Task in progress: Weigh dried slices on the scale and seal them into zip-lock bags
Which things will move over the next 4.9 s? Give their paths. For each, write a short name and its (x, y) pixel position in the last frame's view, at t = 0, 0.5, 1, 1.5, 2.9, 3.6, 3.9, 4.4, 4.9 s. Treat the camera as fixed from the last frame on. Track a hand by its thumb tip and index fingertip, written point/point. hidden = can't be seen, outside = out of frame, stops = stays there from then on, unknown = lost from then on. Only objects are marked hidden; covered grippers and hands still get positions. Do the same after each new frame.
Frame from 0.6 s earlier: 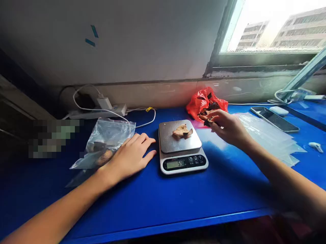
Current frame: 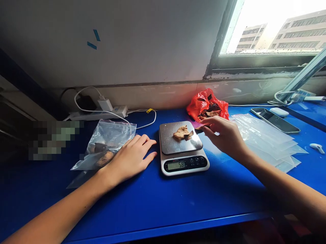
small tan dried slice: (200, 129) (180, 154) (175, 152) (176, 148) (181, 142) stops
dark-edged dried slice: hidden hidden hidden hidden hidden (218, 105) (195, 121) (188, 125) (190, 126)
left hand: (154, 152)/(156, 145) (176, 168)/(177, 156) (169, 156)/(172, 149) (173, 156)/(178, 145) (149, 149)/(148, 131) (149, 150)/(149, 134) (148, 151)/(150, 136) (149, 151)/(150, 137) (149, 151)/(151, 139)
right hand: (204, 127)/(200, 127) (188, 154)/(186, 158) (178, 164)/(174, 157) (181, 151)/(179, 145) (217, 118)/(213, 118) (223, 109)/(220, 107) (204, 124)/(200, 123) (198, 128)/(192, 128) (201, 128)/(194, 121)

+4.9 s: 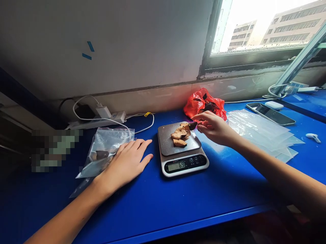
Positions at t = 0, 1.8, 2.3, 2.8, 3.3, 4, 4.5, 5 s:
clear zip-lock bag: hidden hidden hidden hidden (262, 127) (262, 127) (260, 127) (247, 141)
right hand: (199, 127)/(191, 121) (252, 120)/(240, 113) (243, 118)/(231, 114) (235, 117)/(229, 114) (232, 115)/(233, 111) stops

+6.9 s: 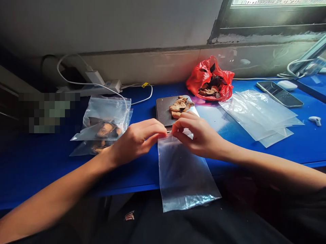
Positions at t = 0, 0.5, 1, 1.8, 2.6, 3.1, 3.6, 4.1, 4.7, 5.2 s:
clear zip-lock bag: (186, 171) (185, 169) (175, 164) (179, 169) (178, 172) (178, 172) (177, 173) (177, 173) (172, 169) (172, 159)
large tan dried slices: (179, 107) (179, 107) (179, 107) (177, 119) (169, 151) (169, 151) (168, 153) (169, 154) (167, 151) (167, 165)
dark-edged dried slice: (185, 101) (185, 101) (185, 101) (185, 101) (185, 101) (185, 101) (183, 101) (183, 109) (176, 129) (175, 136)
left hand: (163, 135)/(168, 138) (158, 145)/(168, 145) (148, 136)/(152, 140) (158, 136)/(158, 140) (159, 142)/(161, 147) (159, 140)/(162, 145) (160, 143)/(162, 149) (161, 144)/(164, 151) (157, 135)/(159, 138) (151, 118)/(149, 120)
right hand: (176, 132)/(175, 137) (180, 139)/(178, 143) (187, 114)/(183, 114) (196, 116)/(183, 123) (182, 115)/(178, 115) (179, 114)/(177, 114) (188, 104)/(185, 94) (188, 108)/(184, 106) (185, 125)/(175, 122) (196, 123)/(194, 124)

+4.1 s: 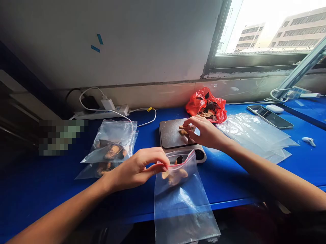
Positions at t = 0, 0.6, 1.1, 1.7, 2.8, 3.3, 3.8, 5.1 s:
clear zip-lock bag: (183, 198) (179, 191) (178, 180) (182, 179) (179, 178) (128, 132) (122, 130) (119, 121)
large tan dried slices: (175, 176) (173, 173) (174, 188) (180, 204) (183, 200) (128, 150) (124, 143) hidden
dark-edged dried slice: (185, 131) (181, 151) (180, 157) (184, 180) (186, 181) (134, 139) (130, 136) hidden
left hand: (167, 167)/(169, 173) (163, 157)/(166, 160) (160, 142)/(157, 144) (156, 149)/(156, 143) (153, 150)/(155, 157) (110, 112)/(110, 113) (100, 113)/(100, 112) (135, 152)/(140, 138)
right hand: (190, 130)/(186, 129) (188, 148)/(179, 145) (198, 147)/(196, 148) (190, 145)/(185, 137) (192, 140)/(191, 143) unknown

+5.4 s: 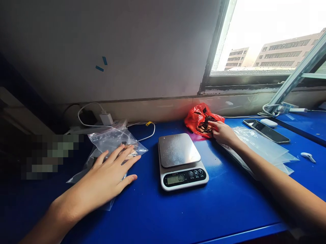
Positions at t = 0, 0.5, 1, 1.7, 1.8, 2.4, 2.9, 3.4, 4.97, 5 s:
round brown dried slice: hidden (211, 123) (202, 132) (189, 152) stops
dark curled dried slice: hidden hidden hidden hidden hidden (207, 125) (196, 125) (193, 136) (177, 144) (177, 144)
left hand: (133, 173)/(139, 156) (134, 174)/(140, 156) (135, 175)/(142, 157) (134, 175)/(142, 158) (133, 176)/(141, 159) (134, 176)/(142, 158) (134, 176)/(143, 159) stops
right hand: (211, 128)/(207, 124) (215, 129)/(210, 125) (204, 134)/(200, 133) (215, 129)/(207, 126) (215, 129)/(208, 126) (210, 125)/(206, 123) (202, 133)/(199, 127) (192, 136)/(192, 134) (198, 152)/(193, 149) (196, 157)/(189, 152)

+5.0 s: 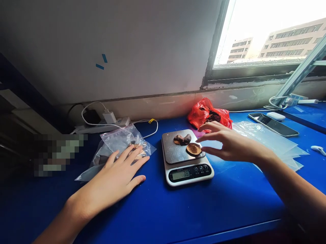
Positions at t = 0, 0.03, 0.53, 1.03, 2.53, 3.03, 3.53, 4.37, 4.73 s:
oval tan dried slice: hidden hidden hidden hidden (218, 122) (205, 134) (192, 141) (177, 154) (174, 154)
right hand: (202, 148)/(197, 145) (201, 153)/(194, 148) (208, 132)/(200, 128) (216, 132)/(212, 133) (218, 120)/(218, 121) (209, 128)/(210, 134) (196, 144)/(197, 139) (181, 156)/(176, 157) (183, 146)/(181, 150)

